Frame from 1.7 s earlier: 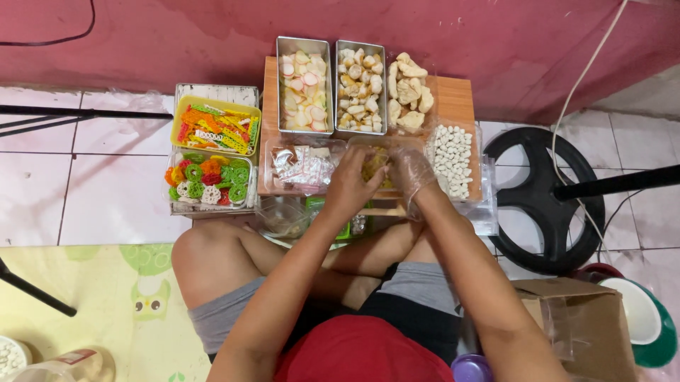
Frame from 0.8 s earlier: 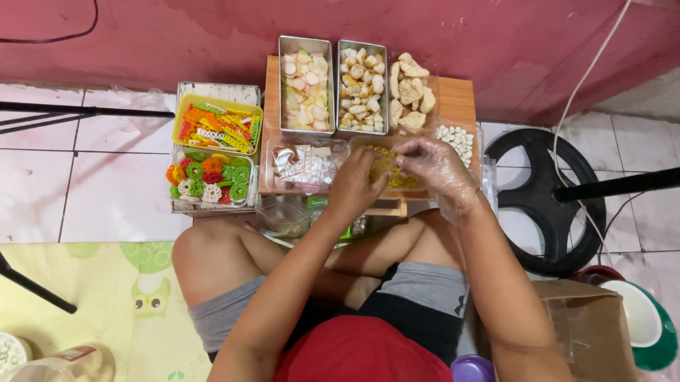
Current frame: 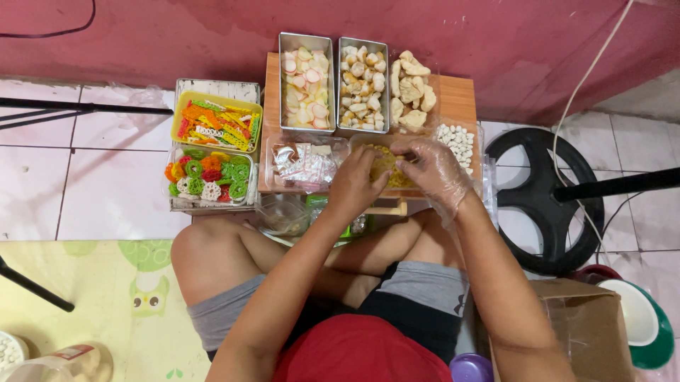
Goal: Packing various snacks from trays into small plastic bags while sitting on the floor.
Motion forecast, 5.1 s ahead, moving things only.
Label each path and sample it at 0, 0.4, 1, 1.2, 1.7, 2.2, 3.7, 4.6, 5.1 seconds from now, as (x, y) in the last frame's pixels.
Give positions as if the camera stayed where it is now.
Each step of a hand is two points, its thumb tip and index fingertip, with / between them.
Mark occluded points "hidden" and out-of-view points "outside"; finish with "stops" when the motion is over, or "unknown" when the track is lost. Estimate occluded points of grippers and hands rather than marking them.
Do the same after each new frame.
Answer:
left hand: (387, 175)/(381, 156) (387, 176)/(381, 157) (387, 175)/(382, 157) (387, 175)/(382, 158) (387, 176)/(381, 157) (383, 158)/(373, 142) (383, 170)/(376, 155) (388, 171)/(382, 156) (390, 177)/(386, 155)
right hand: (394, 163)/(393, 152) (393, 164)/(392, 150) (395, 165)/(392, 150) (392, 165)/(389, 152) (390, 163)/(387, 150) (381, 173)/(382, 160) (384, 166)/(387, 164) (398, 160)/(394, 153) (390, 167)/(395, 164)

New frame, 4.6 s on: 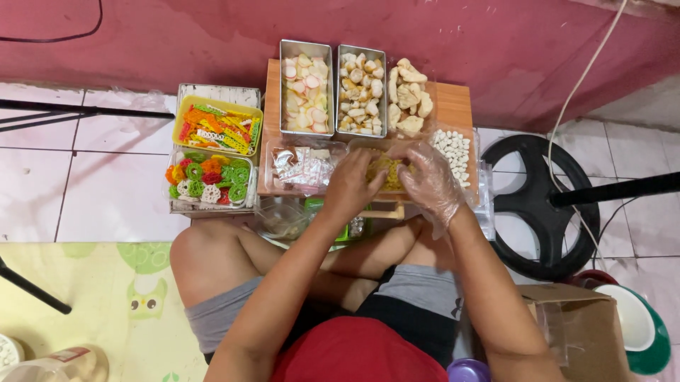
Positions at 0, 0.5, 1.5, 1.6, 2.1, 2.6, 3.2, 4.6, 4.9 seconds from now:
small clear plastic bag for yellow macaroni: (385, 162) (382, 163) (380, 158) (371, 161) (368, 161) (381, 161) (379, 162) (379, 167) (377, 175)
left hand: (385, 174)/(380, 159) (387, 180)/(383, 158) (376, 172)/(369, 154) (375, 171)/(366, 154) (378, 175)/(368, 150) (384, 176)/(377, 155) (384, 177)/(376, 157) (388, 185)/(372, 148) (346, 186)/(343, 170)
right hand: (394, 162)/(391, 156) (387, 170)/(391, 167) (395, 153)/(399, 147) (378, 177)/(384, 160) (382, 168)/(385, 167) (386, 160)/(392, 149) (393, 160)/(397, 150) (390, 163)/(394, 163) (397, 172)/(397, 167)

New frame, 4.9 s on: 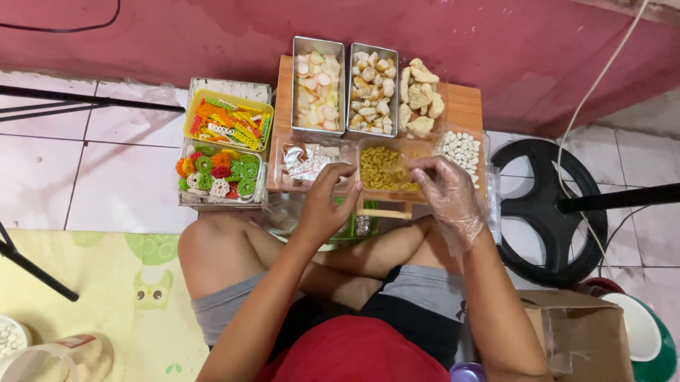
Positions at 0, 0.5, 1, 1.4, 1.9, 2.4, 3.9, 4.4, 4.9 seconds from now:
small clear plastic bag for yellow macaroni: (389, 174) (348, 268) (320, 254) (289, 210) (287, 223) (287, 225) hidden hidden hidden
left hand: (358, 184)/(355, 167) (344, 267)/(348, 258) (316, 257)/(313, 255) (273, 222)/(276, 212) (273, 231)/(271, 225) (273, 226)/(271, 222) (288, 207)/(284, 200) (287, 209)/(282, 201) (325, 230)/(322, 226)
right hand: (410, 171)/(409, 166) (355, 266)/(352, 257) (325, 255)/(327, 253) (300, 207)/(302, 204) (297, 217)/(294, 212) (305, 229)/(304, 220) (323, 217)/(340, 200) (340, 214)/(339, 208) (359, 229)/(354, 228)

